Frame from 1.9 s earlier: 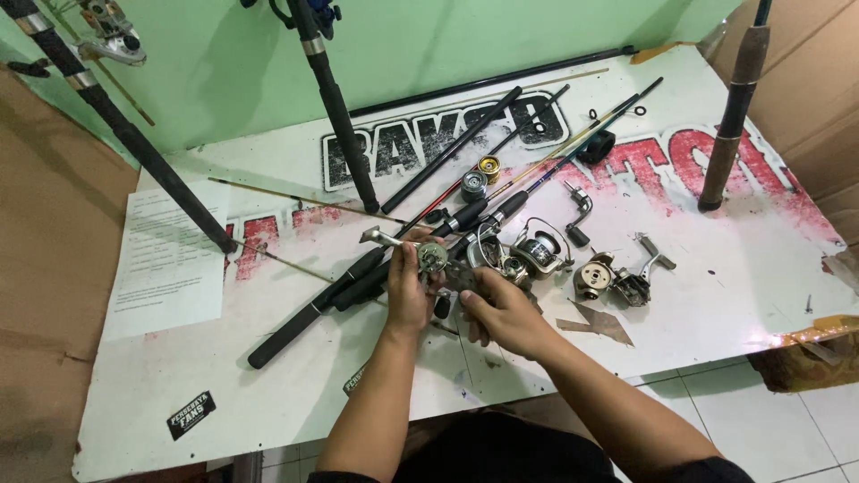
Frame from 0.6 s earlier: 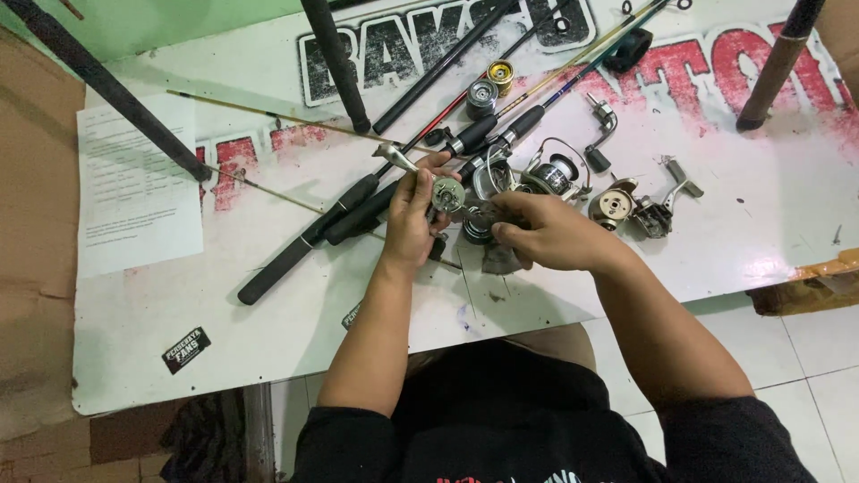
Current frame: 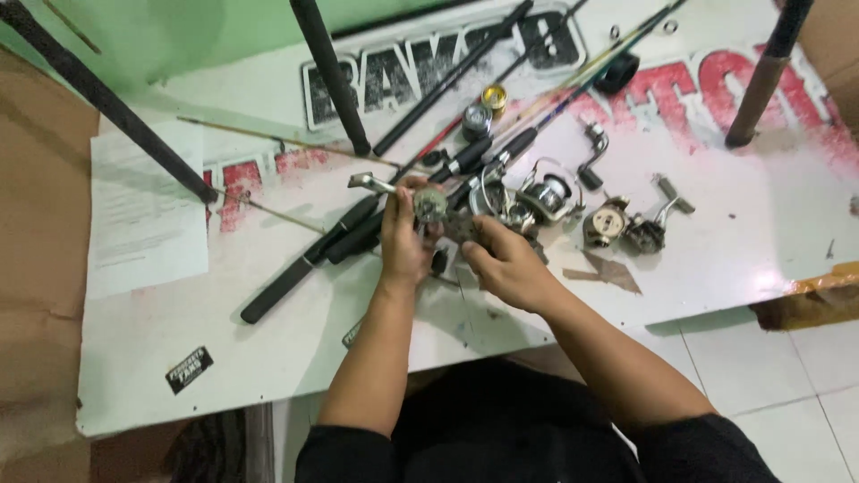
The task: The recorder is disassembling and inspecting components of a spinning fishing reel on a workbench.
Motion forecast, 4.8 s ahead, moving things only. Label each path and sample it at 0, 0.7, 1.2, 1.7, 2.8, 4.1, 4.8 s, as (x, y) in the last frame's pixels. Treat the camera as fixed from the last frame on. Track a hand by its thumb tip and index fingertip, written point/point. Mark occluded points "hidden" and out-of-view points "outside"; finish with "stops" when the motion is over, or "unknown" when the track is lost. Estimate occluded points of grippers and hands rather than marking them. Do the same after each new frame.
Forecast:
silver reel body with crank handle: (429, 207) (436, 210) (438, 211) (440, 208) (446, 213) (441, 221) (430, 213)
flat metal wrench: (462, 228) (472, 232) (473, 233) (474, 230) (471, 239) (479, 233) (460, 233)
left hand: (396, 186)/(419, 181) (407, 185)/(431, 175) (409, 188)/(433, 174) (408, 187)/(430, 173) (413, 193)/(434, 184) (414, 196)/(436, 179) (397, 199)/(417, 186)
right hand: (470, 243)/(458, 232) (483, 254)/(470, 232) (488, 257)/(472, 237) (485, 254)/(474, 237) (472, 262)/(461, 245) (498, 237)/(477, 227) (472, 244)/(463, 233)

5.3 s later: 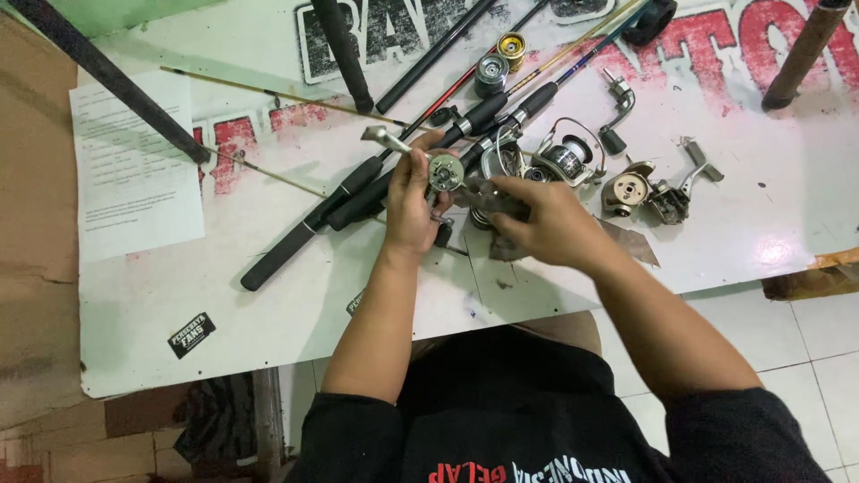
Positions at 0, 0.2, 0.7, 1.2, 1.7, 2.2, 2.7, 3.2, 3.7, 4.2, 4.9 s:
silver reel body with crank handle: (444, 173) (455, 189) (449, 177) (447, 174) (454, 189) (450, 179) (442, 172) (457, 186) (451, 184) (455, 195) (437, 147)
flat metal wrench: (489, 200) (502, 204) (492, 200) (483, 203) (497, 207) (491, 201) (477, 199) (503, 208) (489, 206) (497, 210) (591, 115)
left hand: (412, 150)/(437, 137) (432, 158)/(458, 145) (417, 149)/(445, 137) (412, 153)/(437, 142) (433, 157)/(458, 147) (420, 152)/(446, 142) (407, 153)/(433, 145) (429, 158)/(457, 152) (421, 156)/(447, 149) (436, 161)/(460, 159) (420, 153)/(429, 127)
right hand: (499, 224)/(488, 184) (520, 225)/(497, 191) (505, 219)/(492, 190) (482, 226)/(484, 194) (514, 229)/(495, 204) (509, 221)/(495, 194) (478, 229)/(479, 195) (519, 226)/(501, 206) (509, 223)/(489, 201) (519, 230)/(500, 213) (597, 137)/(595, 94)

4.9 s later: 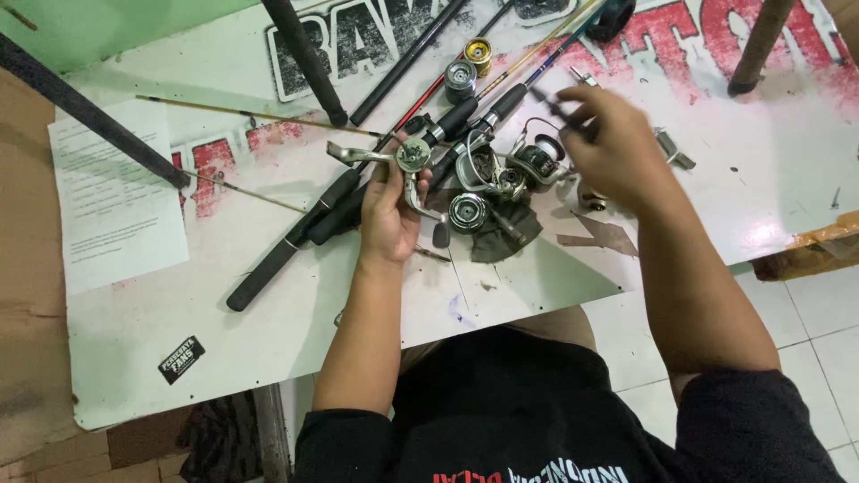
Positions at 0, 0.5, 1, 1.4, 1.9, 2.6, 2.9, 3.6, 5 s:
silver reel body with crank handle: (412, 157) (414, 164) (415, 174) (415, 204) (425, 196) (427, 198) (433, 206) (419, 202) (415, 197)
left hand: (395, 163)/(402, 137) (390, 163)/(405, 163) (391, 173)/(406, 167) (394, 199)/(404, 193) (404, 194)/(416, 187) (409, 195)/(421, 181) (414, 201)/(428, 189) (399, 202)/(406, 189) (393, 199)/(407, 183)
right hand: (566, 138)/(561, 95) (575, 145)/(565, 114) (552, 186)/(542, 168) (507, 221)/(503, 206) (490, 214)/(508, 191) (495, 191)/(509, 163) (491, 197)/(506, 172) (494, 207)/(509, 180) (499, 201)/(513, 170)

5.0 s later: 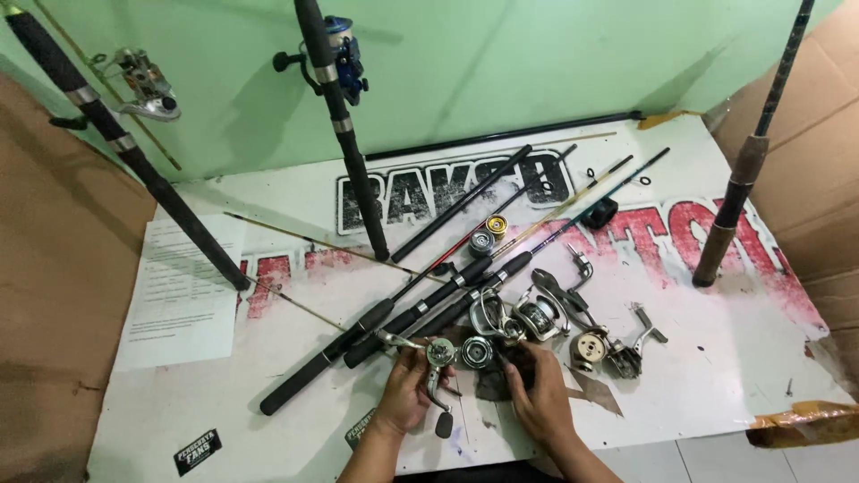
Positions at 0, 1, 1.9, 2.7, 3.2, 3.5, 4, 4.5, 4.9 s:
silver reel body with crank handle: (439, 354) (444, 348) (420, 317) (404, 327) (404, 332) (405, 341) (405, 347) (412, 352) (404, 344)
silver rotor with bail wire: (487, 314) (487, 314) (487, 314) (487, 314) (487, 314) (487, 314) (487, 314) (482, 307) (506, 287)
screwdriver with translucent handle: (507, 368) (507, 368) (521, 353) (528, 354) hidden hidden hidden hidden hidden
left hand: (421, 354)/(433, 341) (425, 342)/(434, 334) (397, 313)/(408, 312) (377, 316)/(396, 316) (382, 320)/(397, 317) (383, 324)/(397, 319) (384, 333)/(395, 327) (393, 337)/(403, 332) (384, 332)/(398, 319)
right hand: (510, 370)/(523, 344) (538, 353)/(538, 339) (541, 365)/(536, 360) (534, 370)/(535, 351) (497, 358)/(497, 339) (478, 360)/(474, 349) (500, 338)/(509, 316) (483, 329)/(488, 305) (499, 306)/(509, 286)

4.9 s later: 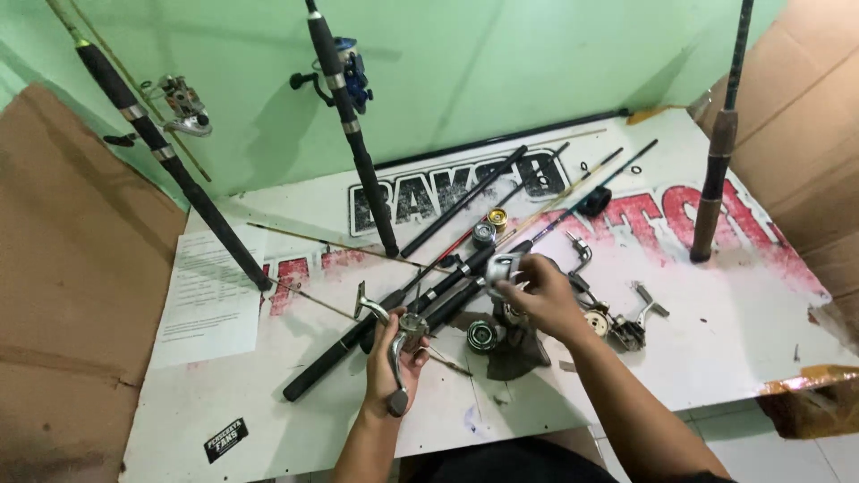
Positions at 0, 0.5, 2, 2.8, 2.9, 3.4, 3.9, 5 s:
silver reel body with crank handle: (411, 330) (423, 289) (445, 336) (457, 318) (459, 319) (475, 314) (479, 324) (488, 326)
silver rotor with bail wire: (506, 274) (529, 255) (469, 326) (477, 301) (474, 300) (492, 299) (499, 316) (511, 323)
left hand: (391, 319)/(403, 308) (403, 276)/(413, 263) (446, 317)/(461, 306) (447, 284)/(456, 281) (445, 284)/(458, 281) (467, 295)/(483, 300) (470, 307)/(481, 311) (479, 325)/(492, 315)
right hand: (498, 288)/(507, 270) (533, 261)/(550, 238) (480, 336)/(474, 318) (467, 343)/(468, 283) (469, 358)/(467, 284) (489, 329)/(497, 279) (495, 339)/(495, 292) (502, 338)/(511, 299)

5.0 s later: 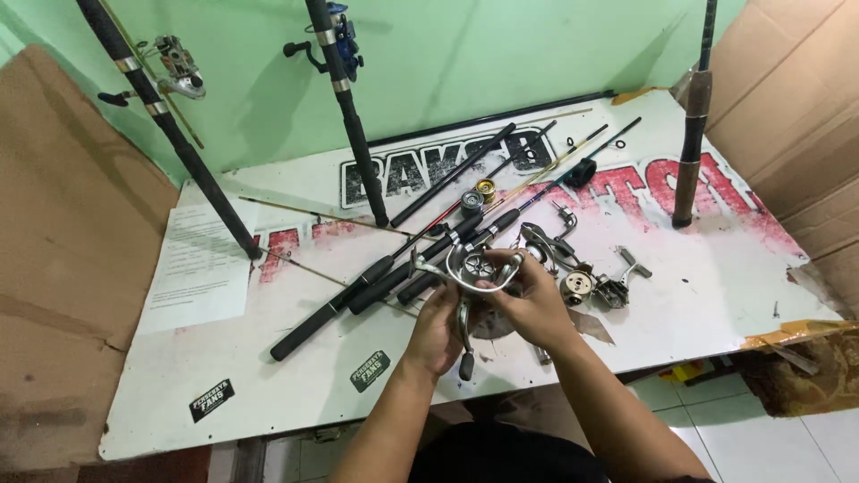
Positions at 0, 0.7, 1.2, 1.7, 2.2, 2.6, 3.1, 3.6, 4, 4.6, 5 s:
silver reel body with crank handle: (464, 286) (475, 287) (477, 287) (466, 283) (463, 277) (470, 281) (467, 278) (443, 279) (417, 282) (413, 287) (428, 296)
silver rotor with bail wire: (479, 266) (481, 265) (485, 265) (472, 262) (461, 252) (477, 257) (468, 253) (446, 256) (416, 262) (413, 262) (443, 276)
black and silver spool: hidden hidden hidden hidden hidden hidden hidden (466, 291) (466, 291) (462, 294) (495, 238)
left hand: (456, 284)/(468, 276) (466, 293)/(468, 283) (472, 283)/(469, 282) (461, 275)/(463, 273) (452, 266)/(453, 265) (463, 274)/(464, 256) (463, 275)/(462, 267) (439, 277)/(434, 265) (407, 279)/(411, 268) (394, 282)/(410, 272) (419, 285)/(427, 279)
right hand: (475, 291)/(484, 256) (478, 290)/(486, 254) (479, 290)/(492, 257) (486, 274)/(491, 248) (502, 288)/(501, 295) (483, 280)/(487, 251) (494, 264)/(496, 249) (500, 289)/(500, 301) (535, 270)/(535, 261) (466, 312)/(457, 278) (514, 238)/(512, 221)

